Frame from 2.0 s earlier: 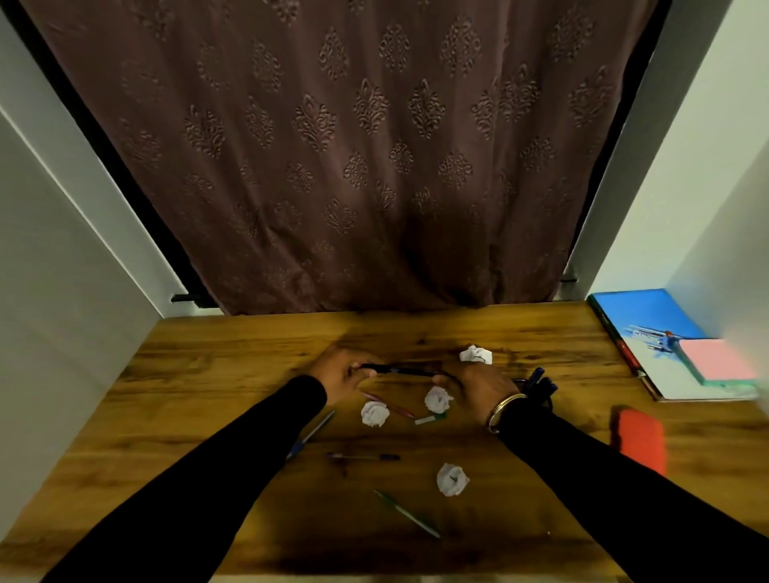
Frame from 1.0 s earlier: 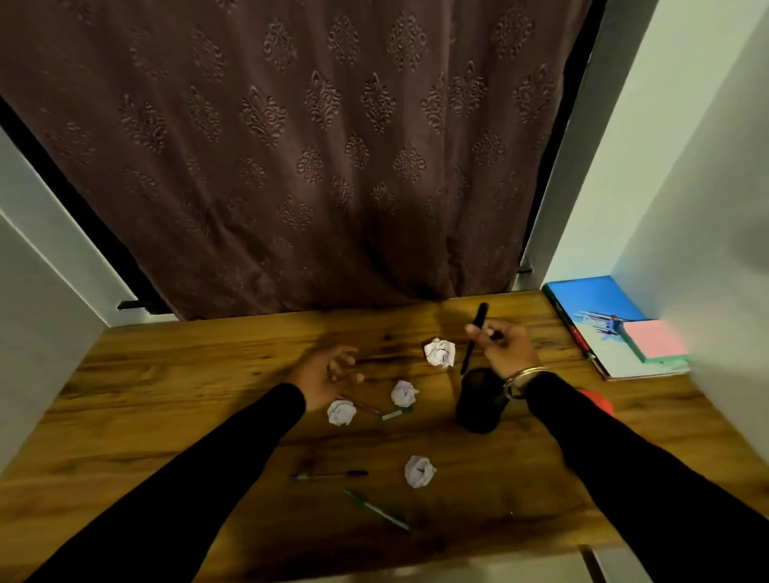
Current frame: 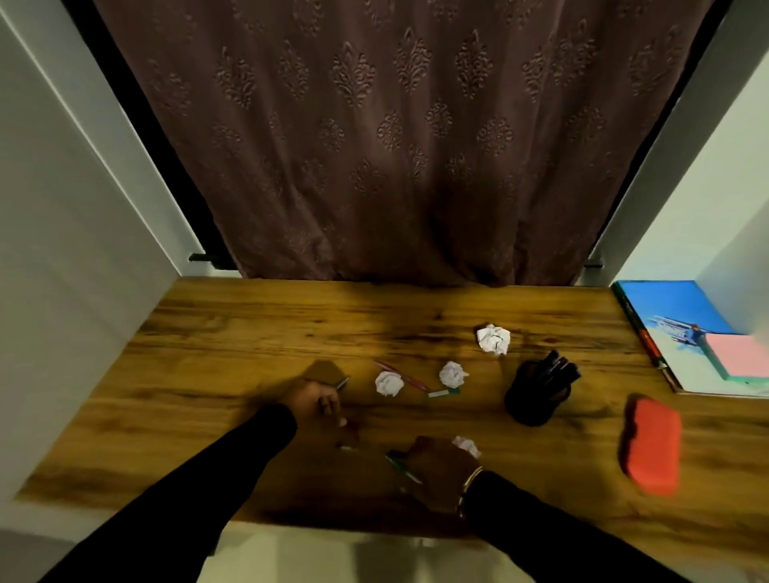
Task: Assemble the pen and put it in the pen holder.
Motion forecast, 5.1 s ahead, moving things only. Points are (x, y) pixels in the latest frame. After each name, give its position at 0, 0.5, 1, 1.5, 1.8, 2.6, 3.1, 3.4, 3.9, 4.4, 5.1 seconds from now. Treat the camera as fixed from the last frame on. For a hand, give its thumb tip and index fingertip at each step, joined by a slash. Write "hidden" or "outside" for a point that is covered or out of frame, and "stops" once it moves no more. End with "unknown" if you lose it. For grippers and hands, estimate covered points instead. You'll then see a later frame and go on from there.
blue pen: (339, 386) (325, 390) (311, 389) (318, 374) (290, 330) (420, 311) (453, 338) (548, 308) hidden hidden hidden
green pen: (404, 469) (398, 408) (397, 358) (404, 348) (391, 361) hidden hidden hidden hidden hidden hidden
red pen: (402, 376) (402, 376) (402, 376) (402, 376) (411, 364) (437, 325) (461, 345) (539, 325) hidden hidden hidden
purple-capped pen: (358, 450) (358, 450) (358, 450) (358, 450) (358, 450) (358, 450) (404, 383) (547, 322) hidden hidden hidden
black pen holder: (536, 393) (536, 393) (536, 393) (536, 393) (536, 393) (536, 393) (536, 393) (536, 393) (536, 393) (536, 393) (601, 372)
left hand: (338, 421)/(333, 420) (312, 411)/(309, 423) (301, 417)/(289, 421) (306, 396)/(306, 374) (294, 358)/(296, 354) (396, 397)/(387, 386) (415, 367)/(414, 371) (495, 352)/(489, 342) (500, 383)/(499, 372) (522, 402)/(513, 365) (611, 395)/(591, 346)
right hand: (406, 478)/(409, 464) (393, 403)/(394, 394) (400, 359)/(406, 344) (411, 361)/(419, 352) (391, 385)/(400, 367) (416, 319)/(414, 338) (431, 350)/(438, 359) (526, 310)/(522, 336) (535, 328)/(544, 350) (578, 395)/(584, 381) (586, 403)/(609, 369)

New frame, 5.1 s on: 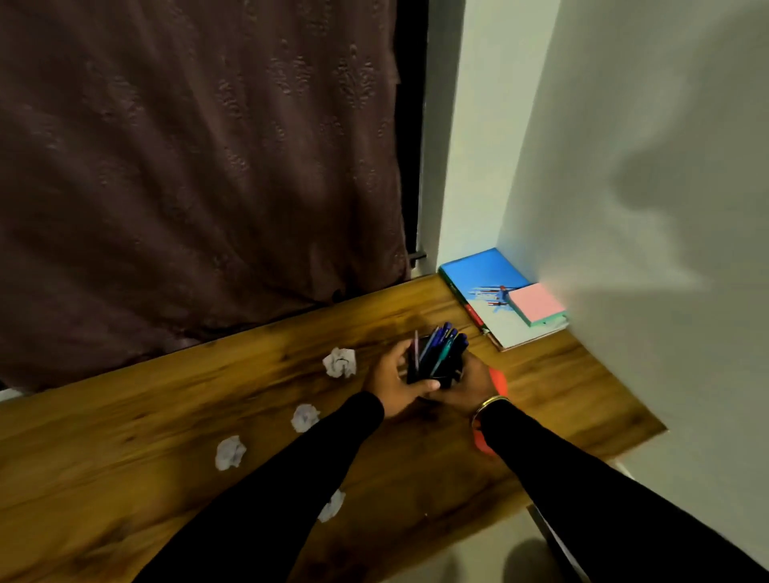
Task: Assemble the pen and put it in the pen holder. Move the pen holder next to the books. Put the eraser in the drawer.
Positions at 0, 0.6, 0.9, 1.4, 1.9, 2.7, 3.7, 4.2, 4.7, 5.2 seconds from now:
black pen holder: (435, 363) (590, 342) (595, 340) (581, 343) stops
small green and white pen piece: (304, 442) (304, 442) (304, 442) (304, 442) (304, 442) (304, 442) (412, 339) (607, 305) hidden hidden
red eraser: (493, 406) (493, 406) (493, 406) (493, 406) (493, 406) (493, 406) (493, 406) (493, 406) (493, 406) (457, 409)
left hand: (441, 385)/(420, 343) (595, 360)/(574, 322) (595, 359)/(578, 325) (481, 337)/(464, 309) (255, 371)/(229, 349) (270, 441)/(242, 407) (395, 359)/(388, 332) (577, 342)/(565, 314) (546, 347)/(537, 321) (400, 361)/(386, 338)
right hand: (426, 400)/(439, 358) (580, 363)/(600, 338) (592, 358)/(601, 350) (511, 339)/(526, 337) (328, 360)/(337, 329) (312, 456)/(303, 434) (420, 346)/(421, 342) (602, 313)/(610, 306) (591, 313)/(592, 310) (429, 400)/(458, 361)

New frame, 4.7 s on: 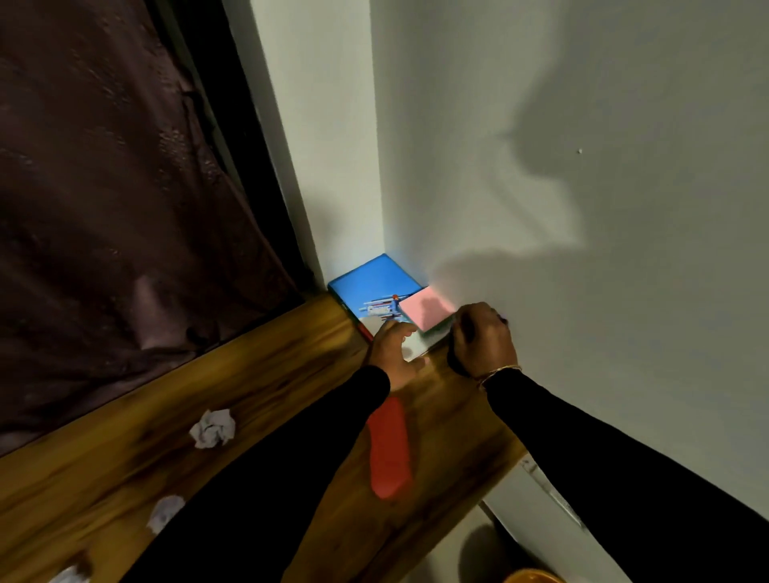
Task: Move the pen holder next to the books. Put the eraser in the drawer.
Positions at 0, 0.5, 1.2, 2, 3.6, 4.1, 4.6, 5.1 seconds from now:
red eraser: (389, 446) (334, 466) (280, 521) outside hidden outside outside hidden
wooden drawer: hidden hidden hidden (403, 513) hidden hidden (437, 539) (403, 518)
left hand: (426, 364)/(415, 336) (266, 422)/(250, 395) (231, 524)/(199, 491) outside unknown
right hand: (459, 322)/(461, 318) (309, 458)/(344, 396) (248, 515)/(283, 428) outside/(337, 557) unknown

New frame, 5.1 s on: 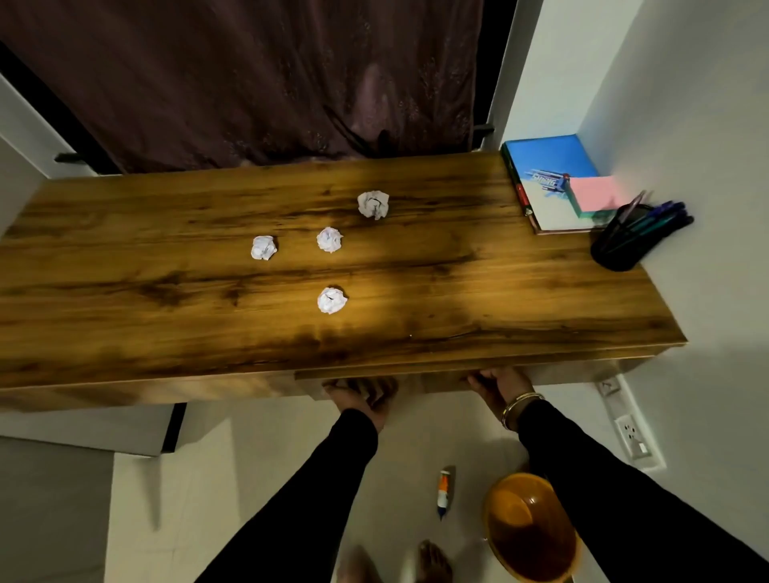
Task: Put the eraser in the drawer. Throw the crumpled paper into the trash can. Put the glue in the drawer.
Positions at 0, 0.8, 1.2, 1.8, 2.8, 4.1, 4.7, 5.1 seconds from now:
crumpled paper ball: (263, 248) (263, 248) (275, 250) (329, 184) (597, 430) hidden hidden hidden
crumpled paper ball: (329, 239) (329, 239) (329, 239) (337, 251) (666, 462) hidden hidden hidden
crumpled paper ball: (374, 204) (374, 204) (374, 204) (374, 204) (600, 466) hidden hidden hidden
crumpled paper ball: (332, 301) (332, 301) (318, 283) hidden hidden hidden hidden hidden
left hand: (332, 368)/(362, 367) (362, 317)/(352, 323) (274, 251)/(270, 213) (342, 176)/(333, 161) (639, 466)/(617, 441) (454, 495)/(433, 487) (413, 509)/(402, 495) (415, 489)/(407, 480)
right hand: (482, 375)/(477, 367) (382, 301)/(394, 289) (313, 276)/(319, 275) (320, 252)/(337, 227) (646, 447)/(667, 457) (495, 519)/(508, 529) (432, 498)/(448, 494) (442, 485)/(448, 484)

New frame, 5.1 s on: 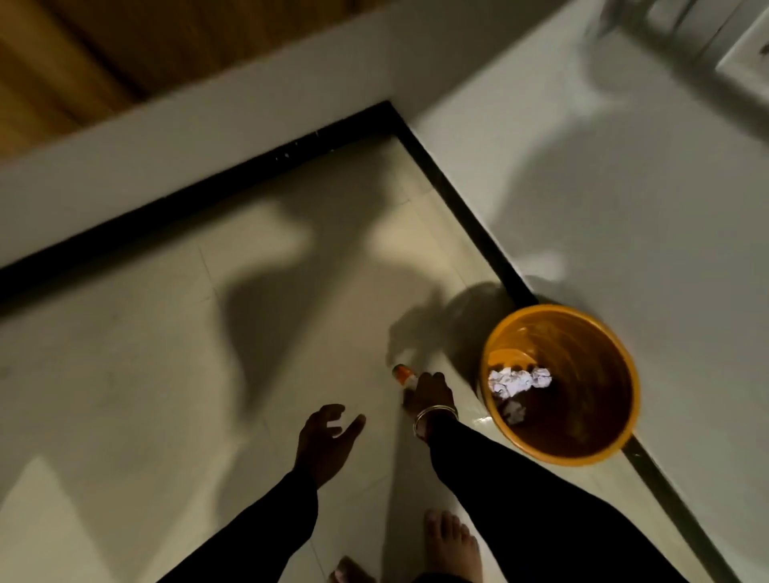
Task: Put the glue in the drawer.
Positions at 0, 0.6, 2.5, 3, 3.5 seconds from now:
white and orange glue bottle: (406, 377) hidden outside hidden hidden
left hand: (363, 417)/(348, 407) outside/(9, 152) unknown
right hand: (408, 387)/(416, 380) (346, 195)/(416, 196) outside outside unknown

